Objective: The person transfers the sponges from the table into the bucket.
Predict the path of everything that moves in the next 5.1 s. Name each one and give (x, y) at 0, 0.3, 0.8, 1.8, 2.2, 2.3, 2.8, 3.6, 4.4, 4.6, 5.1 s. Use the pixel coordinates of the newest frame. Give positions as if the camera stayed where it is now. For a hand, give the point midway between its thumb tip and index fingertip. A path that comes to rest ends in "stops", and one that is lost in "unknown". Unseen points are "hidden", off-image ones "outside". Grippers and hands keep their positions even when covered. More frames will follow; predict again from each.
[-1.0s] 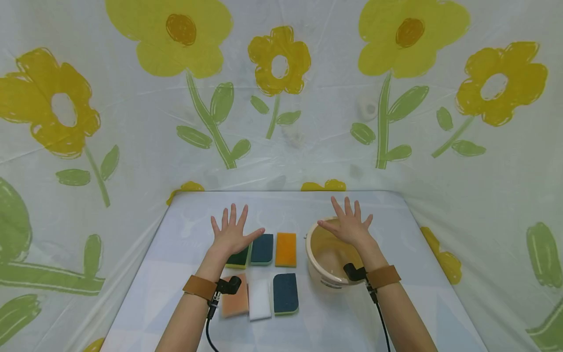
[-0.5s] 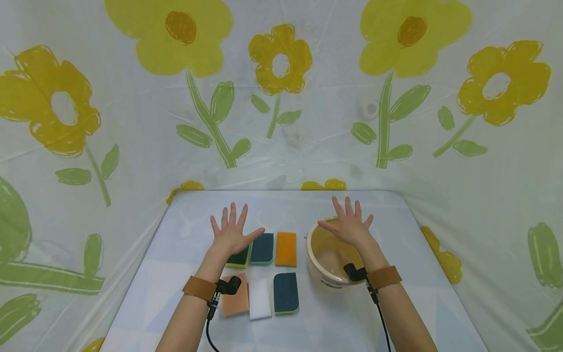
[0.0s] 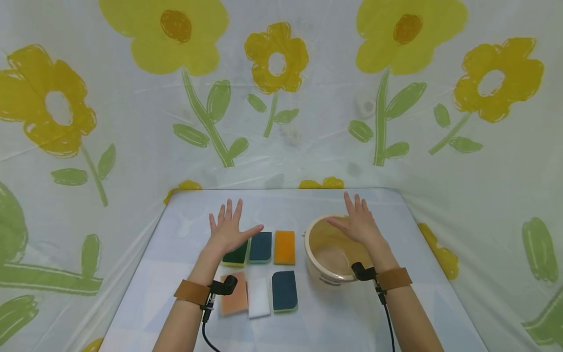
peach sponge: (234, 295) (234, 295) (234, 295) (234, 295) (234, 295) (234, 295) (234, 295) (234, 291) (234, 291) (234, 287) (241, 273)
left hand: (247, 214) (239, 217) (225, 231) (220, 266) (220, 277) (222, 280) (228, 295) (231, 299) (229, 299) (228, 295) (235, 279)
right hand: (337, 207) (352, 210) (365, 224) (367, 249) stops

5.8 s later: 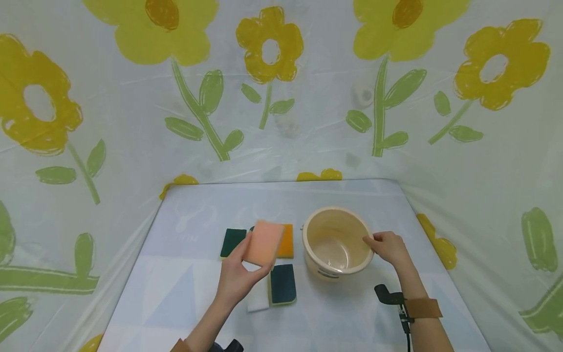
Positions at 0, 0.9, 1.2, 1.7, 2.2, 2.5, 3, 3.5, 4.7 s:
peach sponge: (264, 243) (299, 230) (314, 229) (329, 231) (339, 234) (342, 235) (344, 241) (344, 244) hidden
left hand: (259, 249) (295, 234) (308, 232) (326, 236) (337, 237) (340, 240) (343, 250) (341, 254) (340, 242)

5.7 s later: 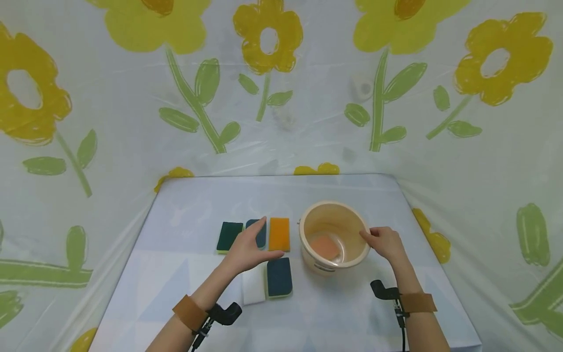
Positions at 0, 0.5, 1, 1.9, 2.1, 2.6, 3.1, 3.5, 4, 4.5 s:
white sponge: (253, 285) (253, 285) (253, 285) (254, 284) (254, 284) (254, 283) (253, 282) (249, 273) (251, 251) hidden
left hand: (273, 236) (253, 258) (246, 277) (250, 289) (252, 290) (253, 288) (250, 288) (244, 277) (248, 256) unknown

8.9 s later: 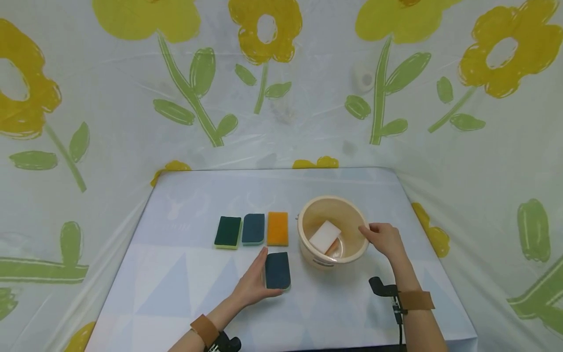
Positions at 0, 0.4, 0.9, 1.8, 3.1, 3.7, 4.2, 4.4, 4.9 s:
dark blue and yellow sponge: (277, 271) (278, 272) (278, 271) (281, 266) (307, 234) (322, 230) (329, 229) stops
left hand: (273, 270) (275, 273) (275, 273) (278, 269) (304, 236) (320, 231) (327, 229) (330, 229) (334, 228)

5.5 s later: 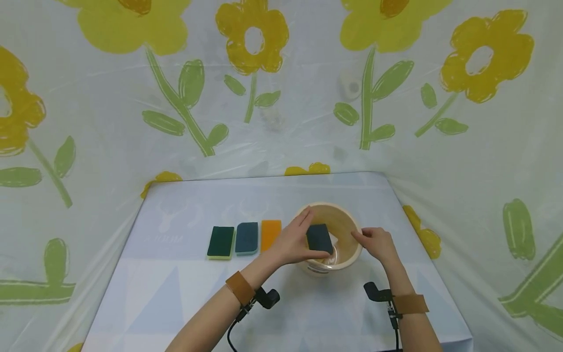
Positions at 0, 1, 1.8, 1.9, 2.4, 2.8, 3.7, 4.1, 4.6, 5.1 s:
left hand: (320, 233) (250, 230) (221, 240) (219, 241) (214, 246) (215, 249) (217, 248) (217, 248) (215, 249) (211, 248)

